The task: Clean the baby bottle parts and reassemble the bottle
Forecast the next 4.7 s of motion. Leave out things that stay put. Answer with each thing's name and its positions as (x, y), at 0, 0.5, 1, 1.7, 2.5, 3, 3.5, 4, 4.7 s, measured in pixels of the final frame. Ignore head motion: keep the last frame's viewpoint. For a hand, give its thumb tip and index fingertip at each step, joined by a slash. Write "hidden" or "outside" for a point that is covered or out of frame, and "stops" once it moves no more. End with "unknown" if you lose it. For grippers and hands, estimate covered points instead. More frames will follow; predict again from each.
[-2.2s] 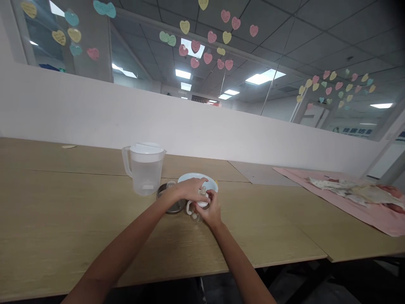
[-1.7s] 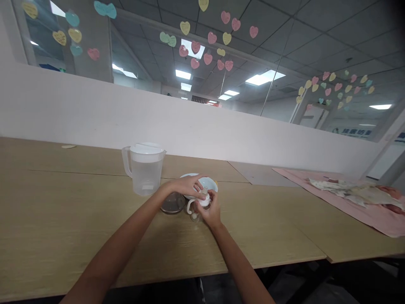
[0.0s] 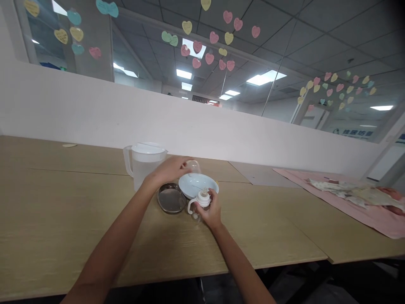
clear dome bottle cap: (193, 167) (203, 183) (204, 190) (204, 193) (203, 191) hidden hidden hidden hidden
left hand: (190, 171)/(193, 162) (201, 187)/(205, 179) (202, 193)/(206, 189) (190, 199)/(205, 186) (194, 199)/(206, 185) (206, 194)/(210, 174) (205, 201)/(213, 193) (206, 201)/(214, 192) (200, 188)/(201, 178)
right hand: (196, 203)/(208, 190) (196, 204)/(214, 185) (196, 203)/(210, 186) (197, 202)/(210, 186) (196, 204)/(209, 186) (197, 204)/(212, 185) (196, 201)/(205, 197) (198, 200)/(205, 197) (198, 201)/(204, 194)

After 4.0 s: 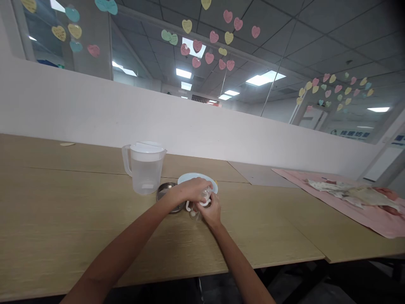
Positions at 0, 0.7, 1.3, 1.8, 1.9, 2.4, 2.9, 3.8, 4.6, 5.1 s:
white screw collar ring: (205, 200) (204, 198) (204, 199) (204, 201) (204, 201) (204, 201) (202, 203) (205, 179) (206, 174) (204, 170)
silicone nipple with weighted straw: hidden (204, 192) (204, 192) (204, 193) (204, 193) hidden hidden (205, 173) (205, 168) (202, 166)
left hand: (205, 201)/(213, 192) (199, 188)/(200, 178) (204, 187)/(203, 191) (200, 202)/(210, 192) (200, 202)/(211, 191) (203, 202)/(211, 194) (210, 200)/(209, 189) (205, 170)/(200, 174) (205, 166)/(205, 167) (203, 162)/(202, 164)
right hand: (197, 200)/(204, 197) (197, 201)/(203, 194) (197, 201)/(202, 194) (195, 202)/(203, 198) (195, 202)/(203, 199) (196, 203)/(203, 199) (196, 203)/(202, 195) (196, 202)/(202, 195) (201, 202)/(201, 189) (205, 199)/(204, 185)

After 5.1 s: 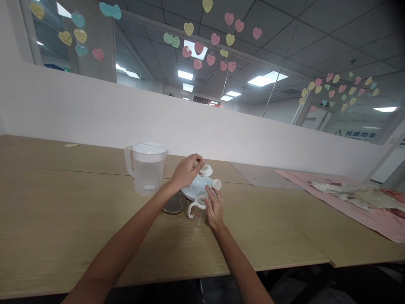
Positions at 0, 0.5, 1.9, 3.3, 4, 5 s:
white screw collar ring: (206, 171) (204, 172) (205, 177) (210, 189) (224, 201) (218, 195)
silicone nipple with weighted straw: (204, 166) (203, 167) (205, 172) (209, 183) hidden (194, 184)
left hand: (204, 163)/(203, 165) (203, 164)/(202, 165) (205, 168)/(204, 170) (212, 181)/(212, 184) (220, 203)/(223, 200) (188, 189)/(196, 184)
right hand: (206, 199)/(206, 186) (210, 196)/(206, 187) (211, 194)/(205, 195) (211, 196)/(213, 186) (217, 201)/(221, 194) (212, 193)/(218, 191)

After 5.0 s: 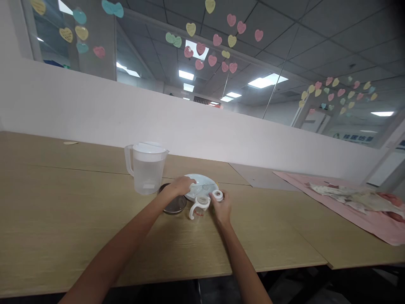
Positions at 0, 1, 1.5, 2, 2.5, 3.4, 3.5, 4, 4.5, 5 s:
translucent plastic pitcher with lid: (149, 167) hidden hidden hidden (162, 154) (167, 151) (168, 151) (168, 151) (171, 153) (173, 153)
white screw collar ring: (218, 195) (213, 192) (208, 193) hidden hidden hidden hidden hidden hidden hidden
silicone nipple with weighted straw: (194, 184) (205, 187) (205, 187) hidden hidden hidden hidden hidden hidden hidden
right hand: (212, 194)/(218, 191) (212, 193)/(216, 190) (211, 194)/(211, 191) (213, 195)/(210, 192) (214, 194)/(209, 194) (214, 194)/(210, 194) (214, 194)/(210, 195) (214, 194)/(209, 195) (212, 195)/(209, 195) (216, 195)/(217, 193)

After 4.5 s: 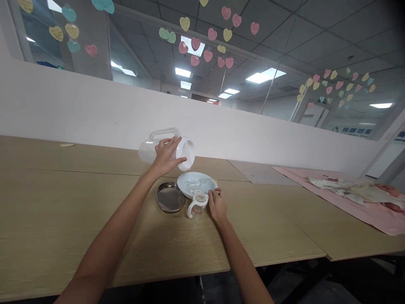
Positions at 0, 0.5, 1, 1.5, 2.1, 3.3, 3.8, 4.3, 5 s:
translucent plastic pitcher with lid: (167, 151) (169, 152) (167, 151) (164, 155) (168, 151) (168, 149) (152, 166) (149, 166) (145, 167)
left hand: (186, 158)/(183, 139) (187, 159)/(185, 140) (186, 158)/(182, 138) (178, 150)/(168, 136) (191, 158)/(185, 133) (179, 146)/(169, 127) (146, 146)/(138, 142) unknown
right hand: (210, 192)/(208, 193) (214, 192)/(216, 190) (214, 192)/(214, 193) (214, 192)/(214, 193) (215, 192)/(214, 193) (214, 192)/(214, 193) (214, 193)/(214, 194) (217, 192)/(215, 193) (217, 201)/(216, 199)

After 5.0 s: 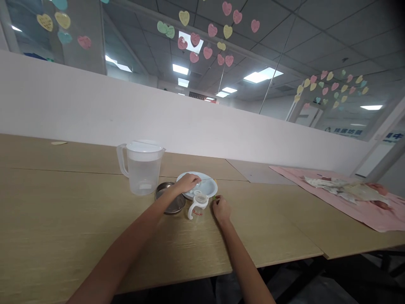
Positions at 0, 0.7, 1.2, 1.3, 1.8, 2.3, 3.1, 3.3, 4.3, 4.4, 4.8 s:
silicone nipple with weighted straw: hidden hidden hidden hidden (195, 184) (198, 172) (197, 163) (198, 163) (175, 188) (173, 190) (163, 201)
yellow sponge brush with green handle: (215, 198) (218, 196) (220, 190) (221, 190) (222, 184) (211, 175) (215, 173) (212, 174) (211, 177) (211, 176) (204, 181)
left hand: (201, 180)/(202, 184) (203, 191)/(198, 193) (204, 192)/(195, 196) (204, 192)/(194, 196) (196, 187)/(196, 185) (198, 173)/(200, 171) (197, 161)/(199, 168) (200, 166)/(201, 167) unknown
right hand: (216, 201)/(215, 198) (219, 199)/(217, 195) (225, 197)/(222, 193) (225, 197)/(223, 192) (229, 195)/(227, 192) (215, 192)/(216, 190) (218, 193)/(217, 191) (219, 192)/(217, 190) (219, 192)/(217, 194) (219, 192)/(217, 194) (213, 193)/(214, 196)

